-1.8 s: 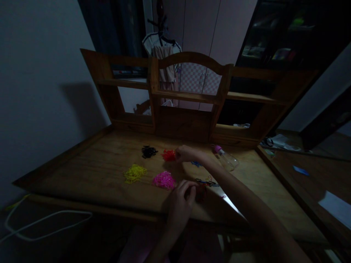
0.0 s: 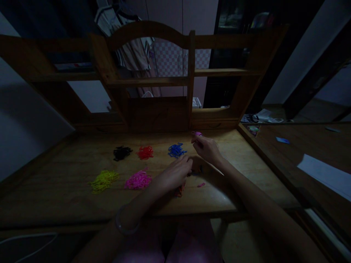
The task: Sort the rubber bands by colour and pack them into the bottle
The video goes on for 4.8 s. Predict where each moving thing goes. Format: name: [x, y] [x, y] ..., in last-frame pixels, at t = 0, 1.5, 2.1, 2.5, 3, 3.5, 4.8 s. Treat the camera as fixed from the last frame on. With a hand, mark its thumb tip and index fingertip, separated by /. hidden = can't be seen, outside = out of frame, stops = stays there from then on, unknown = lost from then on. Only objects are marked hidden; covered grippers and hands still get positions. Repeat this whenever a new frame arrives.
small bunch of red rubber bands: hidden hidden [188, 186] [202, 185] [198, 184] [145, 159] hidden
left hand: [188, 171]/[192, 173] [176, 195]/[177, 195] [184, 186]/[187, 188] [201, 186]/[204, 181] [198, 186]/[201, 184] [143, 163]/[145, 160] [160, 182]/[165, 183]

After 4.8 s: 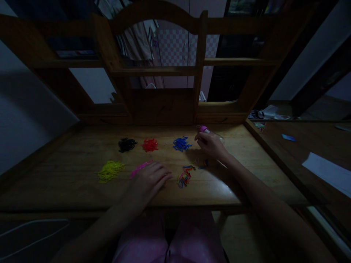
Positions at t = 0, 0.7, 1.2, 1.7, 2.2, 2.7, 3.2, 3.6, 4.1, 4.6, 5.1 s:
small bunch of blue rubber bands: hidden hidden hidden hidden hidden [181, 183] [181, 183] [182, 186] [178, 174] [184, 159] [178, 141]
left hand: [166, 174]/[171, 176] [182, 173]/[184, 178] [162, 165]/[171, 160] unknown
right hand: [199, 140]/[196, 140] [199, 140]/[196, 140] [199, 140]/[196, 140] [199, 140]/[196, 141] [203, 143]/[199, 144] [221, 167]/[217, 164] [211, 161]/[209, 159] [205, 167]/[202, 162] [195, 158]/[193, 153] [187, 163]/[186, 161] [196, 139]/[195, 139]

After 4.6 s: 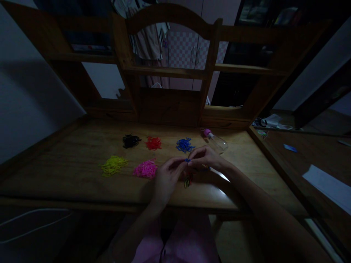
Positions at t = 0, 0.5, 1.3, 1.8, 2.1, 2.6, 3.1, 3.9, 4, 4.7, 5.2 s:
small bunch of blue rubber bands: [187, 161] [182, 142] hidden hidden hidden hidden hidden hidden hidden hidden hidden
small bunch of yellow rubber bands: hidden hidden hidden [185, 174] [183, 164] [180, 166] [181, 167] hidden hidden hidden hidden
left hand: [185, 163]/[186, 161] [181, 143]/[183, 144] [186, 187]/[189, 189] [186, 173]/[188, 176] [185, 161]/[182, 162] [176, 168]/[180, 164] [178, 163]/[184, 157] unknown
right hand: [190, 165]/[189, 162] [200, 142]/[199, 142] [206, 137]/[205, 137] [206, 137]/[204, 137] [204, 139]/[202, 139] [195, 165]/[194, 165] [191, 155]/[185, 153] [202, 139]/[199, 139] stops

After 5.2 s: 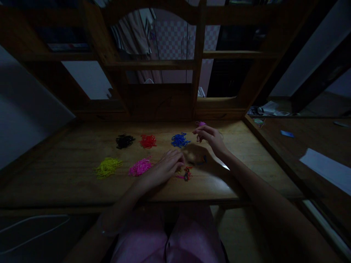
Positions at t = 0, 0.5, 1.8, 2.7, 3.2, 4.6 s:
small bunch of black rubber bands: [186, 177] [186, 177] [186, 177] [186, 177] [186, 177] [186, 165]
left hand: [185, 164]/[186, 166] [188, 169]/[187, 171] [147, 141]/[147, 139] [188, 174]/[187, 175] [179, 162]/[183, 161] [189, 163]/[189, 166]

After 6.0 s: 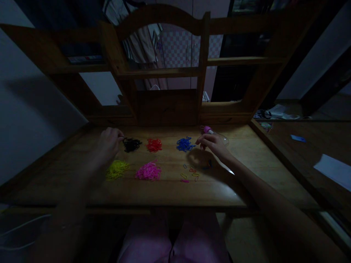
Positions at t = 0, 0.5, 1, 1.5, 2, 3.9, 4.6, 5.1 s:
few yellow rubber bands: [189, 176] [189, 176] [189, 176] [194, 176] [197, 176] hidden hidden hidden
few pink rubber bands: [184, 180] [184, 180] [184, 180] [184, 180] [184, 180] [184, 180] [191, 184] [193, 185]
left hand: [124, 140]/[125, 140] [134, 142]/[134, 142] [179, 176]/[185, 176] [188, 176]/[195, 176] [192, 175]/[199, 175] [137, 170]/[136, 165] [191, 181]/[192, 186] [194, 183]/[195, 185]

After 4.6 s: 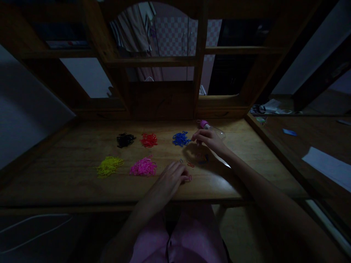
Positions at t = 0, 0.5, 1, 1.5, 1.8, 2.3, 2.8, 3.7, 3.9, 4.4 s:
few pink rubber bands: [188, 178] [190, 179] [155, 169] [171, 165] [171, 164] [141, 165] hidden hidden hidden hidden
left hand: [188, 175]/[189, 180] [190, 177]/[192, 179] [150, 173]/[156, 172] [173, 166]/[173, 163] [173, 164]/[175, 161] [140, 169]/[143, 167] [146, 168]/[147, 162] [200, 163]/[200, 164] [196, 161]/[197, 163] [195, 164]/[198, 155]
right hand: [195, 136]/[194, 141] [194, 140]/[194, 144] [196, 153]/[196, 154] [178, 166]/[176, 165] [177, 167]/[180, 159] [196, 132]/[197, 136] [197, 133]/[196, 137] [213, 155]/[208, 156] [212, 156]/[208, 156] [206, 159]/[203, 159]

